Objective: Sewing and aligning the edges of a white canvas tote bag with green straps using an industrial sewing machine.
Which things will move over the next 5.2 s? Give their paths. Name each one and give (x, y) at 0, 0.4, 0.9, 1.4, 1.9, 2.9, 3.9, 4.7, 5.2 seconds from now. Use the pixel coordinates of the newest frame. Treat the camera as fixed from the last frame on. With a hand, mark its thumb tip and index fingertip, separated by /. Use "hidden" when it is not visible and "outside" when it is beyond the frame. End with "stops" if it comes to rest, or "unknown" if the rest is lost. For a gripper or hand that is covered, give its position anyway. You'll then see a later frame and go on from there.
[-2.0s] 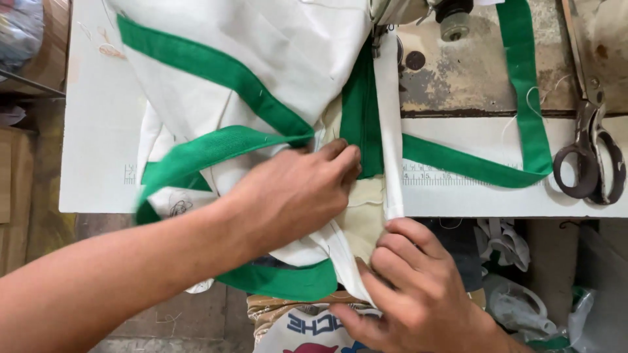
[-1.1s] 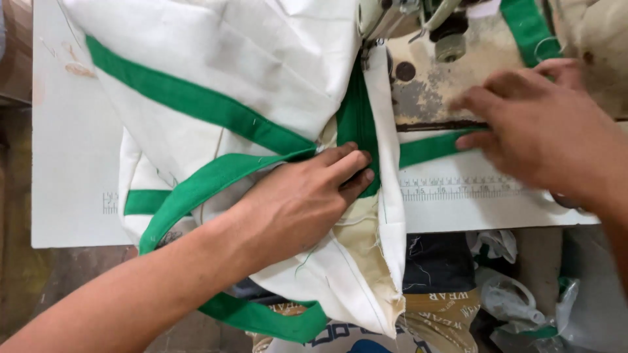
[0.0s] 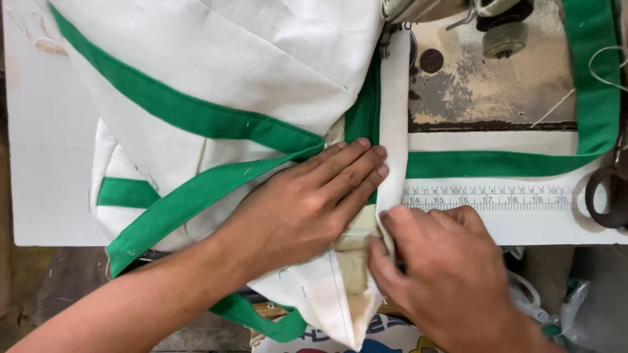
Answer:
white canvas tote bag with green straps: (250, 147) (248, 150) (244, 143) (251, 129) (245, 74) (252, 70) (249, 64) stops
left hand: (352, 200)/(387, 168) (342, 190)/(384, 163) (341, 201)/(377, 174) (360, 178)/(385, 146) (361, 145)/(388, 102) (367, 122)/(352, 136) (372, 115)/(361, 116) (367, 113)/(356, 118) (354, 113)/(350, 110)
right hand: (382, 229)/(394, 231) (382, 208)/(385, 153) (379, 209)/(386, 144) (378, 214)/(383, 152) (383, 177)/(387, 110) (412, 117)/(415, 104) (388, 125)/(397, 117) (388, 142)/(399, 125) (386, 134)/(407, 119)

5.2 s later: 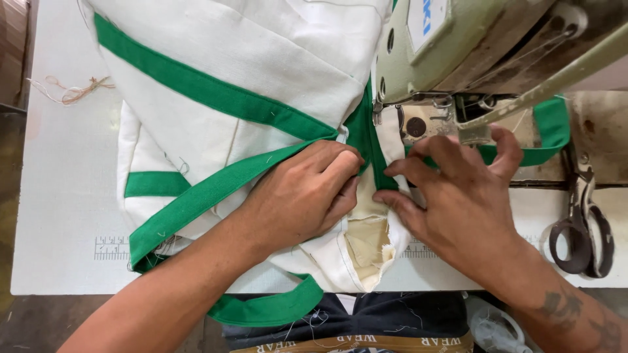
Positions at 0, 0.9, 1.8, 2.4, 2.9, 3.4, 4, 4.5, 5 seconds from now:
left hand: (354, 176)/(351, 174) (371, 166)/(366, 176) (369, 172)/(375, 170) (373, 155)/(376, 161) (375, 168)/(364, 167) (369, 155)/(374, 159) (368, 150)/(359, 172) (359, 151)/(355, 172) (366, 170)/(366, 167)
right hand: (379, 189)/(398, 177) (404, 195)/(413, 162) (396, 175)/(398, 170) (390, 174)/(397, 170) (398, 170)/(403, 177) (389, 175)/(398, 162) (397, 166)/(398, 158) (388, 164)/(394, 157) (398, 179)/(397, 184)

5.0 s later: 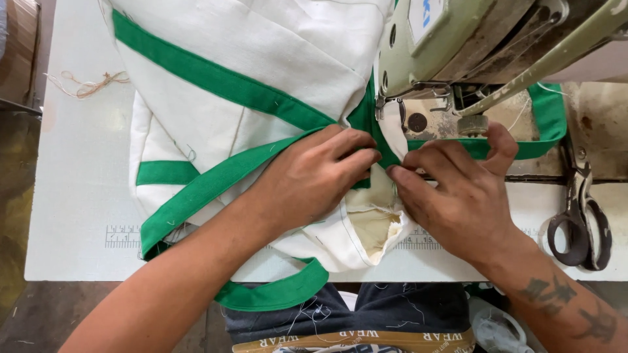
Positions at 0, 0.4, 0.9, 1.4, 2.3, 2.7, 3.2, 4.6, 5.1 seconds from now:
white canvas tote bag with green straps: (267, 118) (266, 120) (265, 120) (265, 123) (262, 116) (262, 126) (264, 121) (257, 127) (259, 130)
left hand: (369, 163)/(369, 160) (358, 168)/(366, 167) (362, 178)/(378, 167) (362, 179)/(384, 164) (353, 190)/(376, 166) (355, 192)/(381, 165) (366, 182)/(371, 162) (358, 193)/(375, 163) (361, 194)/(377, 164)
right hand: (400, 173)/(399, 177) (405, 167)/(402, 179) (404, 177)/(401, 187) (402, 174)/(409, 193) (384, 224)/(391, 216) (384, 203)/(386, 160) (380, 207)/(382, 168) (380, 213)/(385, 173) (380, 213)/(382, 176)

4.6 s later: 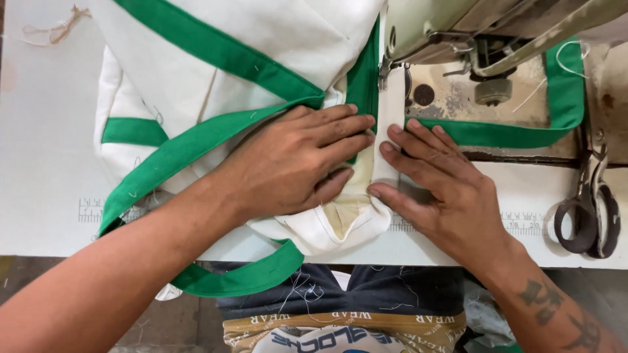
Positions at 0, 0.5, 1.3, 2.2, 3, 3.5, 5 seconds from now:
white canvas tote bag with green straps: (243, 93) (245, 96) (242, 58) (218, 140) (223, 156) (225, 154) (221, 143)
left hand: (354, 170)/(373, 138) (356, 171)/(376, 138) (354, 137)/(379, 104) (393, 280)/(384, 260) (361, 182)/(380, 134) (358, 189)/(397, 136) (358, 182)/(390, 133)
right hand: (376, 193)/(384, 149) (377, 192)/(380, 152) (385, 167)/(384, 124) (384, 287)/(378, 277) outside/(365, 307) (393, 194)/(398, 141) (391, 189)/(390, 138)

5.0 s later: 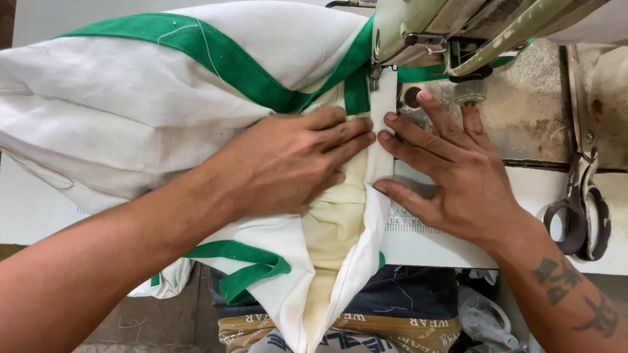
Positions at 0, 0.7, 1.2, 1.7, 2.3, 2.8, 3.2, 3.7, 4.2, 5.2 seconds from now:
white canvas tote bag with green straps: (216, 137) (216, 119) (215, 91) (218, 191) (264, 200) (283, 215) (237, 232) (258, 237) (261, 216) (248, 190)
left hand: (348, 178)/(380, 131) (338, 176)/(371, 128) (336, 147)/(375, 97) (326, 318)/(325, 343) (353, 341)/(349, 335) (162, 154)/outside (116, 203)/(125, 192) (172, 67)/(181, 53) (332, 191)/(355, 139) (361, 212)/(387, 163)
right hand: (381, 186)/(380, 135) (379, 178)/(378, 131) (386, 150)/(381, 102) (412, 178)/(421, 158) (473, 211)/(498, 170) (458, 217)/(475, 206) (378, 306)/(372, 285) outside outside/(298, 318) (444, 213)/(450, 189)

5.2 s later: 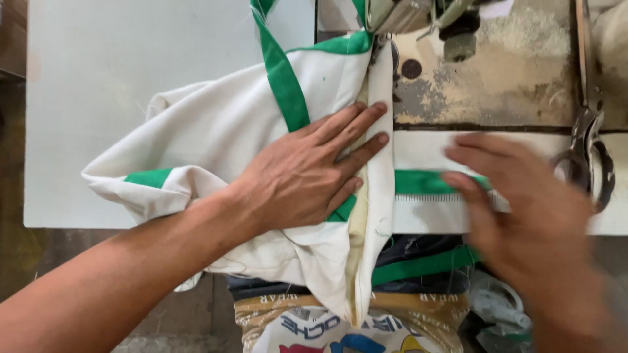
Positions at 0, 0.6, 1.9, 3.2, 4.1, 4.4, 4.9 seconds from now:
white canvas tote bag with green straps: (255, 167) (250, 160) (247, 152) (234, 119) (241, 149) (254, 158) (247, 161)
left hand: (365, 183)/(389, 134) (363, 187)/(377, 131) (345, 171)/(365, 111) (356, 245)/(369, 207) (308, 140)/(302, 130) (225, 132)/(239, 133) (212, 97)/(214, 109)
right hand: (445, 177)/(450, 152) (385, 164)/(389, 117) (373, 152)/(371, 99) (392, 115)/(390, 56) (373, 226)/(387, 235) (347, 227)/(384, 218) (396, 147)/(391, 111)

